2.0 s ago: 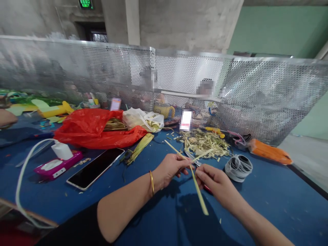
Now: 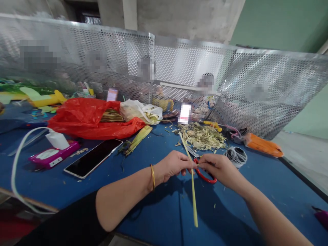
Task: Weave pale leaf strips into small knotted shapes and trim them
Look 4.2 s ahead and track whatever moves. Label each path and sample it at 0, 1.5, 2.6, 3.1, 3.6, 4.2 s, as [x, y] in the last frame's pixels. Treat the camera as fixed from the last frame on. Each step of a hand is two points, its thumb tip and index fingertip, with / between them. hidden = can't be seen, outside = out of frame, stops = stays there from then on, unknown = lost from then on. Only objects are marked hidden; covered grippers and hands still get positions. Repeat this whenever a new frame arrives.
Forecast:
woven pale leaf strips: [192, 166] [188, 159] [187, 159] [189, 159] [192, 159] [184, 150]
left hand: [200, 164]/[195, 171] [192, 155]/[195, 162] [193, 155]/[195, 157] [196, 156]/[198, 158] [196, 160]/[197, 162] [189, 151]/[189, 151]
right hand: [199, 163]/[200, 170] [196, 167]/[193, 169] [183, 180]/[178, 176] [191, 168]/[189, 170] [195, 156]/[197, 161] [195, 166]/[190, 162]

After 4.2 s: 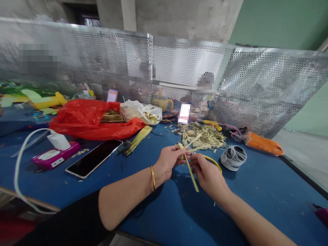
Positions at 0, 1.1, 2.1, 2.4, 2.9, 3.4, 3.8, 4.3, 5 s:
woven pale leaf strips: [183, 150] [190, 156] [192, 157] [193, 157] [194, 159] [194, 161] [197, 170] [199, 170] [190, 162]
left hand: [188, 151]/[188, 150] [195, 157]/[188, 154] [193, 158]/[189, 157] [193, 158]/[190, 158] [193, 160]/[191, 160] [195, 163]/[193, 162] [200, 175]/[200, 179] [205, 176]/[201, 179] [199, 164]/[193, 169]
right hand: [194, 165]/[189, 161] [195, 160]/[198, 162] [198, 155]/[202, 162] [196, 160]/[201, 167] [196, 164]/[202, 168] [195, 162]/[201, 168] [193, 162]/[198, 169] [204, 149]/[206, 155] [197, 163]/[195, 167]

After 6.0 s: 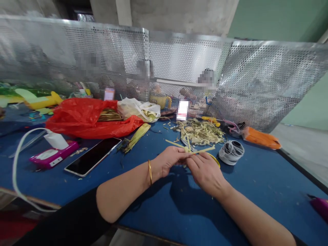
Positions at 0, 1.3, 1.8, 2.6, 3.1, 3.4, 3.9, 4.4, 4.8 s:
woven pale leaf strips: [188, 151] [188, 153] [191, 161] [191, 161] [190, 155] [189, 156] [186, 148] [184, 151] [186, 151]
left hand: [198, 156]/[191, 159] [194, 147]/[190, 157] [197, 160]/[196, 165] [198, 155]/[196, 166] [197, 155]/[194, 157] [197, 158]/[194, 159] [190, 145]/[190, 150] [189, 149]/[187, 152] [191, 148]/[188, 153]
right hand: [188, 163]/[188, 167] [197, 147]/[192, 158] [203, 143]/[204, 147] [203, 148]/[201, 146] [186, 170]/[187, 175] [184, 175]/[186, 182] [192, 156]/[194, 152] [191, 162]/[195, 172] [194, 154]/[199, 166]

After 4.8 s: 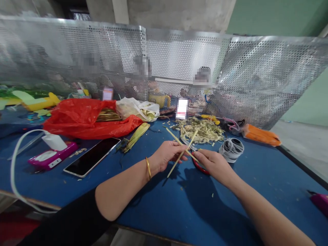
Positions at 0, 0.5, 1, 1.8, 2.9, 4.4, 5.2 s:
woven pale leaf strips: [186, 150] [190, 162] [185, 151] [193, 146] [187, 158] [190, 151] [188, 153]
left hand: [190, 146]/[188, 151] [199, 161]/[196, 166] [190, 151]/[189, 152] [192, 151]/[192, 144] [194, 155]/[193, 161] [194, 153]/[195, 153] [196, 155]/[195, 154]
right hand: [194, 152]/[199, 164] [196, 148]/[197, 156] [193, 156]/[193, 159] [194, 152]/[196, 161] [194, 155]/[192, 158] [192, 160]/[191, 161] [192, 151]/[194, 156]

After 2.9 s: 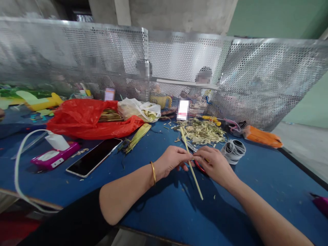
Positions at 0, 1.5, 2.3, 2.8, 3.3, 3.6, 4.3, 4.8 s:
woven pale leaf strips: [189, 159] [192, 153] [189, 154] [187, 151] [193, 157] [188, 149] [191, 153] [192, 154]
left hand: [196, 156]/[194, 162] [196, 154]/[197, 154] [198, 157]/[196, 156] [193, 154]/[191, 151] [202, 161]/[197, 159] [191, 150]/[187, 149] [193, 156]/[190, 154] [193, 156]/[192, 155]
right hand: [196, 156]/[193, 160] [194, 161]/[193, 162] [194, 152]/[195, 158] [196, 159]/[188, 158] [198, 153]/[198, 159] [198, 154]/[198, 153] [196, 155]/[200, 162] [196, 157]/[201, 164]

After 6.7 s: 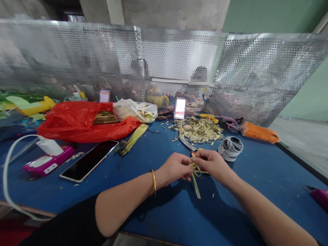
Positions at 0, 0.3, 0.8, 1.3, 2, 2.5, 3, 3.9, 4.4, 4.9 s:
woven pale leaf strips: [194, 167] [196, 169] [195, 169] [189, 157] [187, 153] [187, 152] [184, 149] [191, 160] [192, 166] [195, 166]
left hand: [194, 172]/[195, 173] [199, 174]/[198, 179] [201, 173]/[191, 178] [193, 158]/[191, 163] [196, 157]/[190, 160] [194, 152]/[191, 156] [187, 141]/[187, 151] [198, 159]/[192, 165] [199, 169]/[194, 175] [198, 172]/[193, 180]
right hand: [191, 158]/[198, 165] [198, 146]/[201, 156] [197, 147]/[199, 153] [195, 155]/[196, 162] [183, 171]/[182, 171] [184, 179]/[181, 181] [193, 153]/[196, 158] [195, 150]/[197, 157] [192, 155]/[193, 163] [195, 152]/[198, 163]

